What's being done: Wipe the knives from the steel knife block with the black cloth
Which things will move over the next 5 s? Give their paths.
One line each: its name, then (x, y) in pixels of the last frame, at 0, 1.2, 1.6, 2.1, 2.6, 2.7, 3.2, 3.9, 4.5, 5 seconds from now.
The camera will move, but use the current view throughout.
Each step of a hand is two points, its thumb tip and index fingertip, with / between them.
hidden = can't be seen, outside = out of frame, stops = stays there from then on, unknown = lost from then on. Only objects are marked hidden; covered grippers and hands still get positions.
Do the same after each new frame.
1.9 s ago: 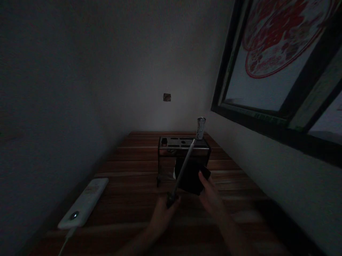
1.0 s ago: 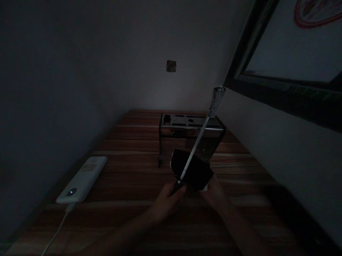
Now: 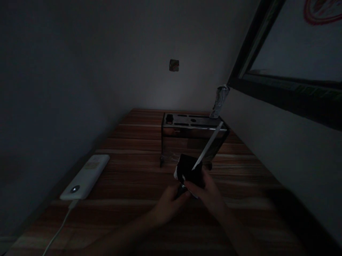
sharpening steel with black handle: (200, 159) (202, 160) (197, 158) (199, 155) (197, 156) (195, 156) (183, 151) (187, 150) (199, 157) (199, 157)
black cloth with white edge: (190, 171) (192, 174) (201, 154) (220, 126) (210, 133) (205, 137) (177, 166) (183, 161) (219, 134) (219, 135)
left hand: (191, 191)/(190, 193) (190, 191)/(192, 191) (188, 186)/(187, 194) (187, 185)/(186, 191) (186, 185)/(186, 191) (186, 184)/(185, 189) (179, 184)/(179, 184) (180, 183)/(181, 187) (186, 185)/(186, 189) (187, 186)/(186, 191)
right hand: (185, 183)/(186, 167) (184, 179)/(188, 172) (194, 155)/(196, 151) (218, 122)/(213, 123) (208, 132)/(204, 130) (202, 137)/(199, 135) (173, 175)/(172, 164) (177, 164)/(177, 156) (213, 134)/(210, 132) (214, 131)/(211, 134)

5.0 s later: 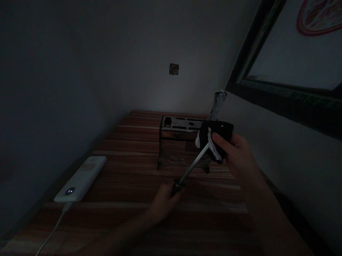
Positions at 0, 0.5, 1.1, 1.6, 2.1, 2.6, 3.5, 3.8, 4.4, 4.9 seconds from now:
sharpening steel with black handle: (197, 160) (187, 154) (181, 151) (188, 153) (196, 159) (198, 158) (188, 153) (180, 151) (184, 152) (194, 158)
black cloth with white edge: (215, 139) (195, 154) (176, 168) (186, 159) (213, 140) (219, 137) (186, 161) (176, 168) (181, 167) (204, 148)
left hand: (183, 189)/(182, 195) (180, 185)/(179, 192) (176, 185)/(178, 187) (180, 184)/(180, 189) (182, 188)/(181, 192) (182, 189)/(182, 192) (179, 185)/(179, 189) (175, 185)/(177, 188) (177, 185)/(178, 189) (182, 187)/(182, 191)

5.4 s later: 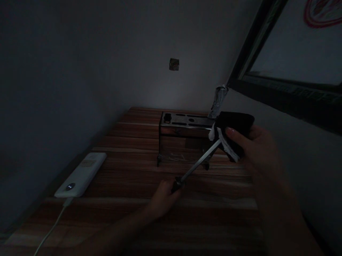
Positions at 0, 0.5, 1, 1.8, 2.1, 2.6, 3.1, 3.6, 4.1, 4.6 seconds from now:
sharpening steel with black handle: (204, 156) (198, 156) (185, 150) (183, 149) (188, 150) (197, 156) (200, 157) (192, 154) (179, 148) (182, 148)
black cloth with white edge: (231, 132) (210, 144) (181, 162) (179, 164) (186, 157) (213, 142) (225, 134) (198, 148) (175, 164) (179, 163)
left hand: (183, 187)/(182, 193) (181, 186)/(182, 191) (178, 181)/(179, 185) (177, 181)/(179, 185) (179, 181)/(179, 185) (182, 185)/(182, 189) (182, 187)/(182, 192) (180, 183)/(181, 188) (174, 181)/(177, 183) (177, 180)/(180, 183)
right hand: (224, 130)/(225, 127) (203, 144)/(203, 141) (175, 166)/(175, 157) (172, 172)/(173, 163) (179, 161)/(179, 153) (205, 141)/(205, 137) (220, 129)/(219, 129) (192, 147)/(192, 145) (168, 171)/(169, 160) (172, 167)/(173, 158)

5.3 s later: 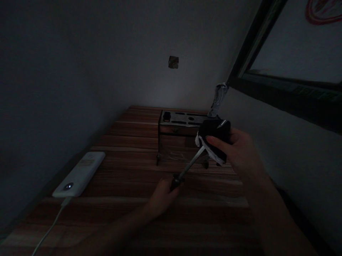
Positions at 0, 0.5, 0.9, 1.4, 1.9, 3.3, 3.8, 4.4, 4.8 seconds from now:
sharpening steel with black handle: (198, 154) (202, 154) (193, 153) (179, 146) (182, 147) (205, 154) (188, 150) (181, 146) (185, 148)
black cloth with white edge: (214, 139) (225, 134) (200, 147) (175, 164) (179, 162) (229, 133) (188, 156) (176, 165) (182, 159)
left hand: (181, 184)/(181, 189) (182, 186)/(181, 191) (181, 183)/(180, 189) (175, 180)/(178, 182) (176, 180)/(179, 183) (183, 186)/(182, 192) (179, 181)/(179, 186) (175, 182)/(177, 184) (178, 180)/(179, 185)
right hand: (205, 138)/(207, 134) (217, 131)/(216, 129) (192, 150)/(192, 142) (168, 171)/(169, 161) (171, 168)/(173, 159) (224, 129)/(222, 128) (181, 157)/(182, 153) (169, 172)/(171, 163) (175, 163)/(177, 156)

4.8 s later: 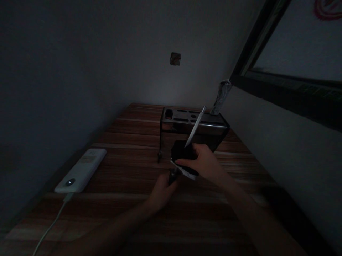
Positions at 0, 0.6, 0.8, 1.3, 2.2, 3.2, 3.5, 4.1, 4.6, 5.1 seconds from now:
sharpening steel with black handle: (186, 146) (201, 154) (205, 153) (195, 151) (182, 144) (202, 154) (207, 152) (190, 147) (181, 143) (187, 145)
black cloth with white edge: (184, 157) (225, 135) (232, 131) (206, 142) (179, 161) (227, 134) (235, 130) (190, 153) (178, 162) (185, 157)
left hand: (179, 177)/(180, 182) (182, 182)/(182, 186) (183, 182)/(183, 187) (181, 181)/(182, 185) (176, 177)/(179, 179) (183, 183)/(183, 188) (184, 183)/(183, 188) (180, 178)/(180, 184) (175, 178)/(177, 181) (179, 177)/(180, 181)
right hand: (177, 161)/(178, 153) (216, 132)/(216, 127) (226, 128)/(224, 125) (200, 142)/(201, 139) (172, 167)/(174, 158) (219, 132)/(218, 128) (230, 126)/(227, 125) (184, 154)/(184, 148) (171, 168)/(173, 159) (178, 159)/(179, 152)

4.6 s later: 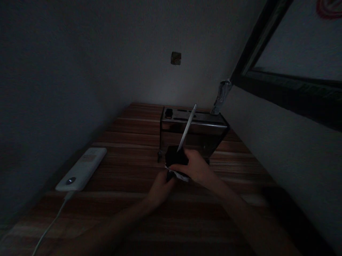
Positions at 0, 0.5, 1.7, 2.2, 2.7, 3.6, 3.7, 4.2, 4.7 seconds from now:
sharpening steel with black handle: (181, 143) (186, 145) (202, 153) (191, 148) (184, 144) (196, 152) (198, 153) (207, 152) (193, 151)
black cloth with white edge: (177, 161) (185, 156) (227, 133) (191, 153) (179, 162) (210, 140) (219, 137) (239, 130) (200, 149)
left hand: (175, 178)/(177, 180) (179, 176)/(180, 180) (182, 183)/(183, 189) (180, 179)/(179, 184) (176, 178)/(178, 181) (181, 181)/(182, 185) (181, 182)/(182, 186) (182, 184)/(183, 187) (180, 181)/(181, 184)
right hand: (171, 167)/(172, 159) (177, 159)/(178, 152) (220, 129)/(218, 128) (183, 157)/(183, 147) (172, 170)/(175, 161) (202, 139)/(203, 134) (210, 135)/(210, 131) (232, 126)/(231, 122) (193, 149)/(193, 141)

